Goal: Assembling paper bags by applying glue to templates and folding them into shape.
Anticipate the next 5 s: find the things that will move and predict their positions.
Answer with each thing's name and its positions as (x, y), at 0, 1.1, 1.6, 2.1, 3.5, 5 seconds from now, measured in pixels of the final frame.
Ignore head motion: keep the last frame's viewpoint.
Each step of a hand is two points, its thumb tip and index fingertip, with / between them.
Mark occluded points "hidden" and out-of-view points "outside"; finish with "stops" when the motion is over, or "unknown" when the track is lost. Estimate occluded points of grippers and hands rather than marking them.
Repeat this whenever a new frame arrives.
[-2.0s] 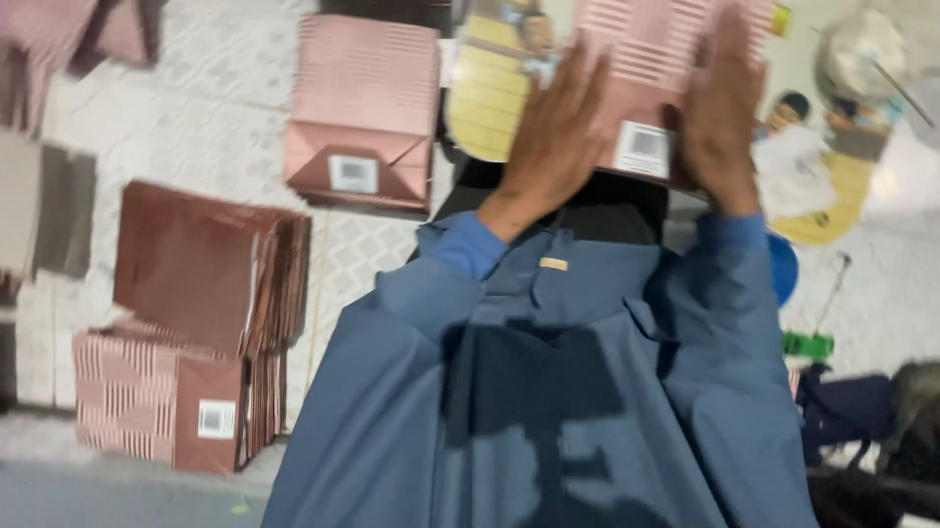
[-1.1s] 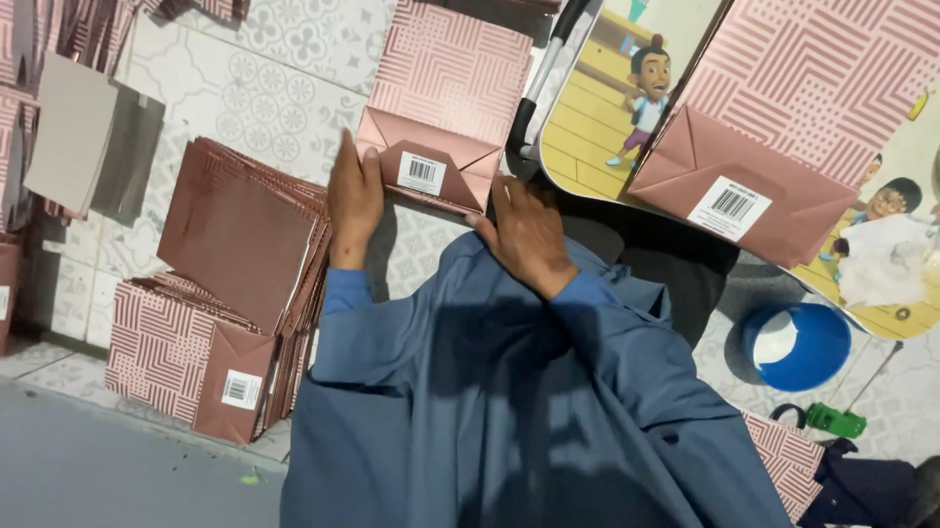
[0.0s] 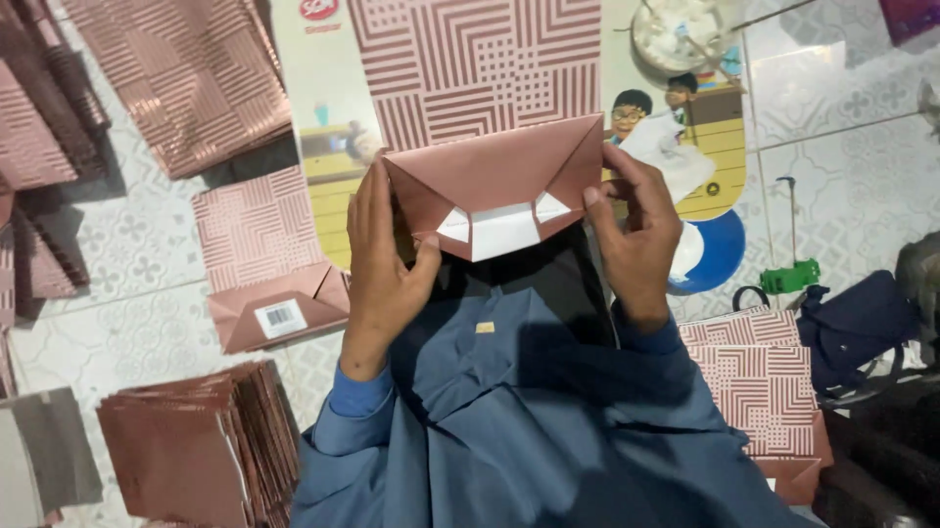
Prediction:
pink patterned paper bag: (485, 110) (481, 99) (476, 102) (476, 102) (505, 117) (500, 114)
wooden glue stick with blue tip: (708, 54) (708, 54) (733, 74) (743, 31) (531, 142) (481, 198)
left hand: (433, 238)/(380, 160) (506, 152)/(489, 100) (547, 196)/(532, 131) (548, 198)/(533, 132) (543, 193)/(528, 161) (537, 192)/(538, 136)
right hand: (587, 187)/(611, 142) (571, 190)/(536, 144) (728, 87)/(761, 41) (754, 31)/(757, 10) (543, 148)/(539, 132) (489, 206)/(479, 203)

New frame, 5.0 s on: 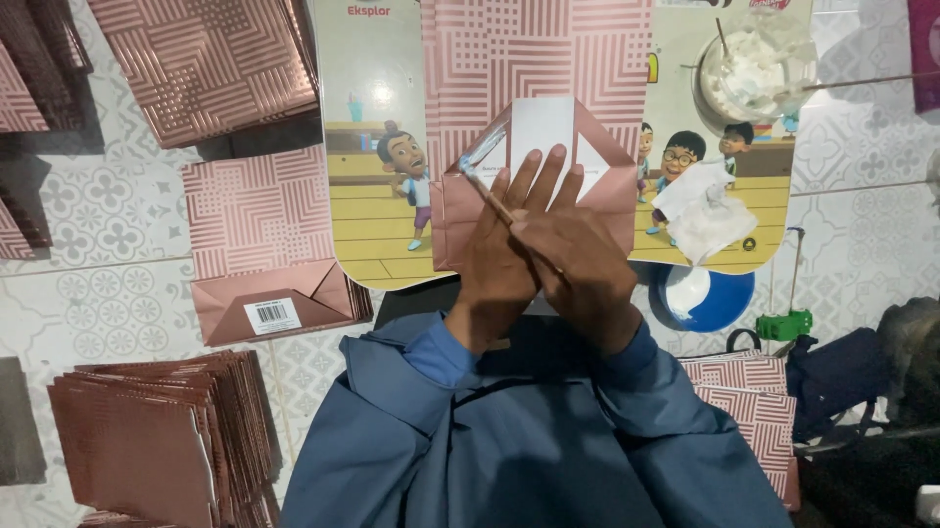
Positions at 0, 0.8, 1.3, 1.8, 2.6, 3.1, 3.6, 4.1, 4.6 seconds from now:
wooden glue stick with blue tip: (507, 216) (545, 176) (720, 167) (834, 95) (867, 130) (675, 154) (705, 173) (716, 177) (678, 157)
right hand: (525, 234)/(516, 230) (553, 195)/(547, 188) (738, 187)/(748, 171) (818, 111)/(832, 96) (857, 144)/(872, 132) (683, 160)/(677, 153) (718, 178)/(713, 174) (708, 174)/(699, 165) (674, 160)/(668, 153)

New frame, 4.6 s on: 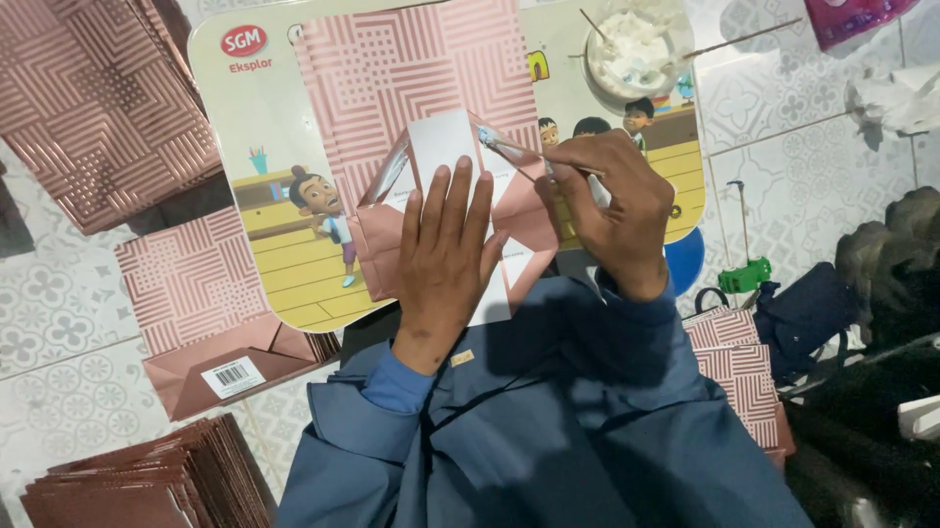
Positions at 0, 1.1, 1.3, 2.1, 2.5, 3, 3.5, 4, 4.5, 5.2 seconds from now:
wooden glue stick with blue tip: (551, 157) (694, 125) (707, 59) (726, 105) (592, 251) (598, 247) (549, 316) (578, 273) (552, 314) (564, 307)
left hand: (506, 228)/(488, 175) (505, 230)/(488, 171) (503, 229)/(488, 169) (474, 218)/(469, 164) (490, 225)/(467, 165) stops
right hand: (557, 157)/(549, 152) (718, 151)/(722, 133) (721, 74)/(724, 53) (766, 120)/(768, 110) (628, 249)/(626, 242) (623, 251)/(621, 243) (567, 332)/(561, 330) (596, 283)/(605, 282) (573, 324)/(568, 326) (583, 309)/(588, 312)

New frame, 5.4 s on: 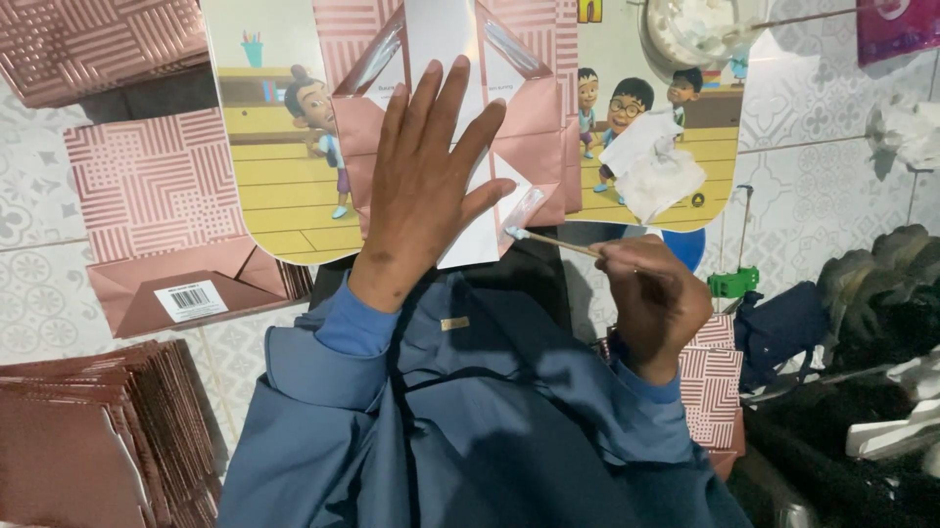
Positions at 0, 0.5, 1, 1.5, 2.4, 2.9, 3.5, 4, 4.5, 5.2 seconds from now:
pink patterned paper bag: (444, 67) (440, 55) (447, 48) (435, 78) (440, 82) (442, 81) (443, 82) (448, 56) (444, 37) (443, 45)
wooden glue stick with blue tip: (590, 252) (787, 57) (757, 28) (656, 202) (538, 259) (556, 260) (557, 268) (728, 150) outside (839, 20)
left hand: (507, 179)/(496, 106) (507, 179)/(497, 99) (487, 145)/(493, 120) (434, 246)/(408, 183) (429, 254)/(413, 185) (428, 253)/(413, 186) (427, 255)/(414, 186) (435, 249)/(418, 175) (436, 244)/(416, 174) (436, 242)/(407, 167)
right hand: (605, 259)/(616, 254) (809, 69)/(817, 54) (765, 31)/(770, 19) (697, 206)/(699, 196) (581, 268)/(573, 260) (577, 266)/(576, 257) (583, 284)/(570, 266) (771, 172)/(781, 168) (776, 4)/outside (865, 33)/(873, 19)

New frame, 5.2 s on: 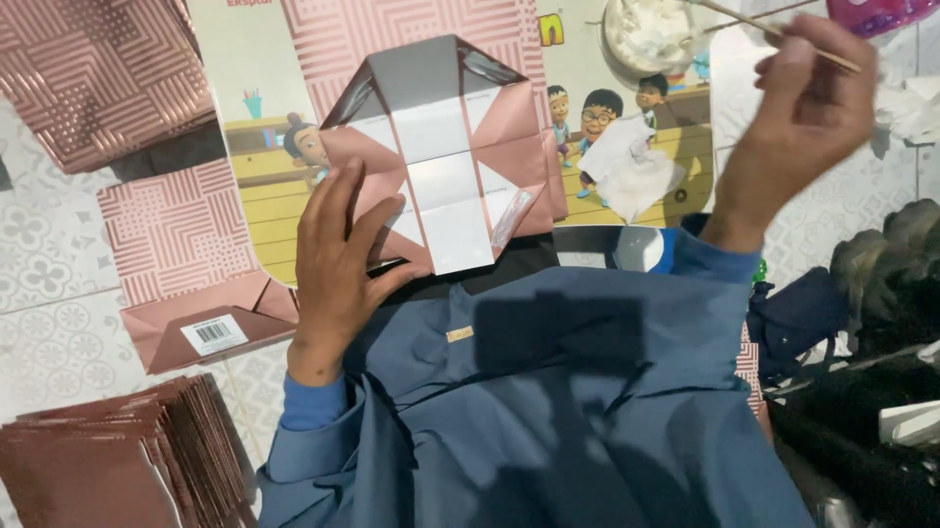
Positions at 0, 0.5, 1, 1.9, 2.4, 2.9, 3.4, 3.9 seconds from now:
wooden glue stick with blue tip: (771, 31) (485, 243) (468, 254) (442, 258) (466, 258) (410, 244) (422, 254) (473, 264)
left hand: (431, 266)/(397, 199) (424, 267)/(377, 187) (429, 268)/(375, 189) (428, 266)/(368, 176) (432, 269)/(368, 177) (431, 270)/(352, 170) stops
right hand: (797, 40)/(801, 28) (506, 244)/(502, 234) (481, 261)/(475, 250) (455, 268)/(442, 254) (481, 264)/(468, 253) (424, 255)/(408, 240) (431, 261)/(415, 252) (483, 272)/(466, 260)

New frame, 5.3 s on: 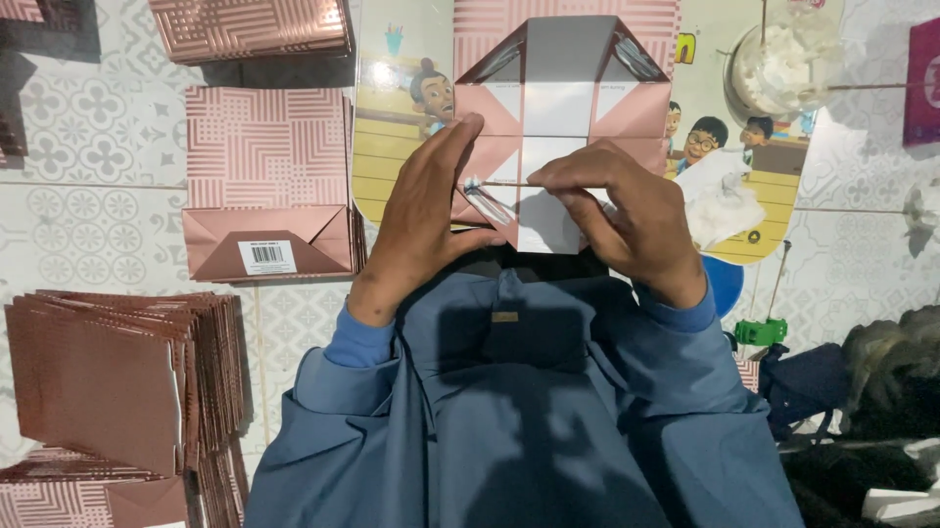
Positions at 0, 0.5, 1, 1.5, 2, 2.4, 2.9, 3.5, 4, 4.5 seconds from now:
pink patterned paper bag: (562, 73) (561, 75) (562, 74) (561, 75) (560, 76) (570, 67) (596, 71) (604, 76) (593, 85) (586, 89)
wooden glue stick with blue tip: (538, 185) (542, 196) (559, 207) (578, 222) (602, 239) outside (853, 126) stops
left hand: (500, 246)/(475, 127) (500, 245)/(475, 129) (503, 248)/(475, 128) (502, 254)/(476, 129) (499, 247)/(476, 128) (501, 228)/(478, 128) (474, 244)/(495, 145) (525, 196)/(523, 73) (529, 238)/(521, 103) (552, 213)/(572, 170)
right hand: (563, 199)/(552, 179) (570, 211)/(559, 195) (585, 215)/(569, 200) (595, 233)/(585, 219) (640, 249)/(632, 230) outside (903, 178)/outside (607, 230)/(708, 109) (604, 228)/(714, 105) (604, 210)/(594, 157)

